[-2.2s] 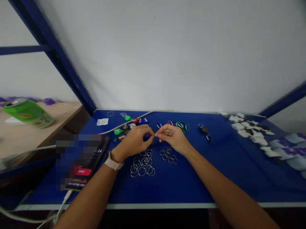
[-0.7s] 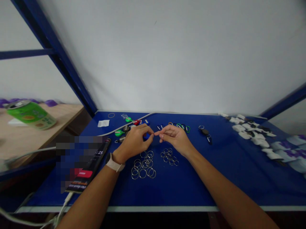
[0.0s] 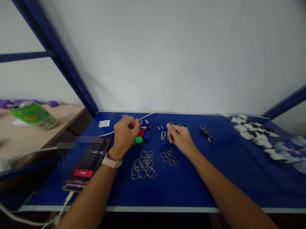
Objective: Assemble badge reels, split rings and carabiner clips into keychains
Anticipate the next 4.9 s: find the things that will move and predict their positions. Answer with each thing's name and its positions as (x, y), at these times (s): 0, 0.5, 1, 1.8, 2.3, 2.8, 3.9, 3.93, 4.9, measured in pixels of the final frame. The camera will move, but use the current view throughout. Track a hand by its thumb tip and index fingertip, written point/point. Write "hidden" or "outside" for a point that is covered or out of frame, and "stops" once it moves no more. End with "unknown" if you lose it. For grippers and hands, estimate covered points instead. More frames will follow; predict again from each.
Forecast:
small metal split ring: (168, 126) (169, 125) (168, 125) (167, 125) (166, 126) (165, 126) (163, 129) (163, 129) (160, 132)
left hand: (138, 120)/(135, 129) (137, 122)/(136, 121) (138, 122)/(137, 120) (129, 121)/(129, 118) (142, 128)/(143, 129) (150, 141)/(151, 136) (149, 137)/(157, 134) (149, 137)/(157, 134) (150, 135)/(156, 131)
right hand: (166, 124)/(169, 137) (168, 126)/(170, 123) (167, 127)/(169, 124) (167, 127)/(166, 125) (165, 129)/(166, 127) (164, 128)/(165, 127) (163, 130)/(163, 130) (163, 130)/(163, 130) (161, 134)/(160, 133)

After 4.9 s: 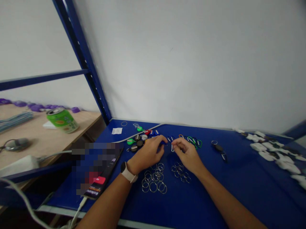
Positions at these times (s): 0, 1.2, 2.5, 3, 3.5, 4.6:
left hand: (163, 146)/(169, 143) (167, 144)/(170, 142) (171, 145)/(170, 151) (170, 146)/(169, 150) (168, 143)/(167, 149) (168, 143)/(166, 147)

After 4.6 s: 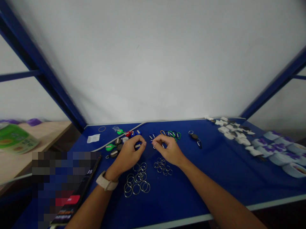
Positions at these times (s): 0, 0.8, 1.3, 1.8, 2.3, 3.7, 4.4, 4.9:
blue badge reel: (138, 146) (144, 145) (144, 144) (145, 145) (145, 145) (145, 145) (144, 145) (143, 144)
small metal split ring: (152, 142) (151, 144) (160, 135) (151, 143) (151, 144) (149, 145) (150, 145) (154, 140)
left hand: (146, 142)/(145, 147) (148, 149)/(151, 140) stops
right hand: (154, 142)/(153, 146) (154, 143)/(154, 147) (161, 136)/(162, 139) (154, 143)/(154, 146) (153, 143)/(153, 147) (151, 144)/(151, 149) (151, 144)/(151, 148) (155, 139)/(155, 144)

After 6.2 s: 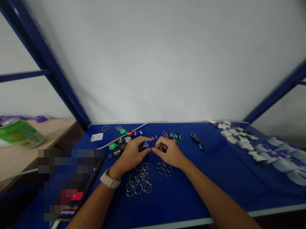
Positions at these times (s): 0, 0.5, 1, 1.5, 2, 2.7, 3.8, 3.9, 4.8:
blue badge reel: (147, 145) (128, 136) (122, 134) (138, 137) (141, 139) (142, 144) (143, 147) (143, 147) (142, 150)
large metal split ring: (145, 167) (145, 167) (145, 167) (145, 167) (149, 153) (149, 148) (150, 150) stops
left hand: (151, 148)/(153, 140) (137, 133)/(135, 131) (121, 129)/(124, 127) (140, 134)/(140, 132) (144, 141)/(145, 135) (148, 145)/(147, 143) (151, 147)/(151, 150) (151, 148)/(151, 150) (147, 150)/(152, 152)
right hand: (153, 150)/(157, 150) (152, 153)/(150, 154) (148, 169)/(147, 169) (147, 168)/(148, 169) (152, 153)/(152, 155) (153, 148)/(151, 151) (152, 149)/(150, 155) (152, 150)/(151, 156) (152, 153)/(152, 157)

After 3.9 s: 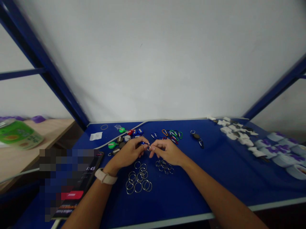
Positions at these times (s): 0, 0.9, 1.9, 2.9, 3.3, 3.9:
large metal split ring: (149, 148) (148, 149) hidden (152, 144) (156, 144) (157, 143)
left hand: (150, 146)/(150, 148) (146, 148)/(151, 150) (141, 152)/(145, 156) (147, 144)/(150, 146) (152, 149)/(154, 150) (153, 149)/(155, 150)
right hand: (151, 148)/(150, 154) (151, 152)/(151, 155) (151, 152)/(152, 156) (155, 141)/(153, 136) (157, 143)/(158, 148) (158, 141)/(160, 146)

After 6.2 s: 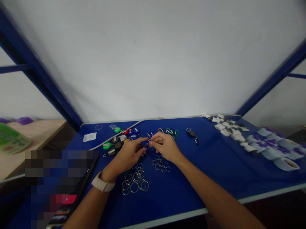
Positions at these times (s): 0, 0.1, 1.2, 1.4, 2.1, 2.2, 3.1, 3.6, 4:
blue badge reel: (145, 144) (145, 144) (145, 145) (145, 146) (144, 144) (144, 144) (143, 143) (140, 145) (134, 139)
left hand: (145, 149)/(149, 140) (145, 149)/(149, 139) (147, 148)/(150, 143) (147, 149)/(149, 144) (146, 147)/(147, 141) (146, 147)/(147, 140) (147, 145)/(148, 142) (148, 143)/(149, 145) (140, 135)/(142, 138)
right hand: (149, 143)/(151, 141) (149, 143)/(151, 142) (150, 141)/(148, 144) (151, 141)/(148, 145) (148, 142)/(145, 143) (148, 142)/(146, 143) (150, 142)/(149, 145) (151, 140)/(150, 143) (157, 135)/(155, 137)

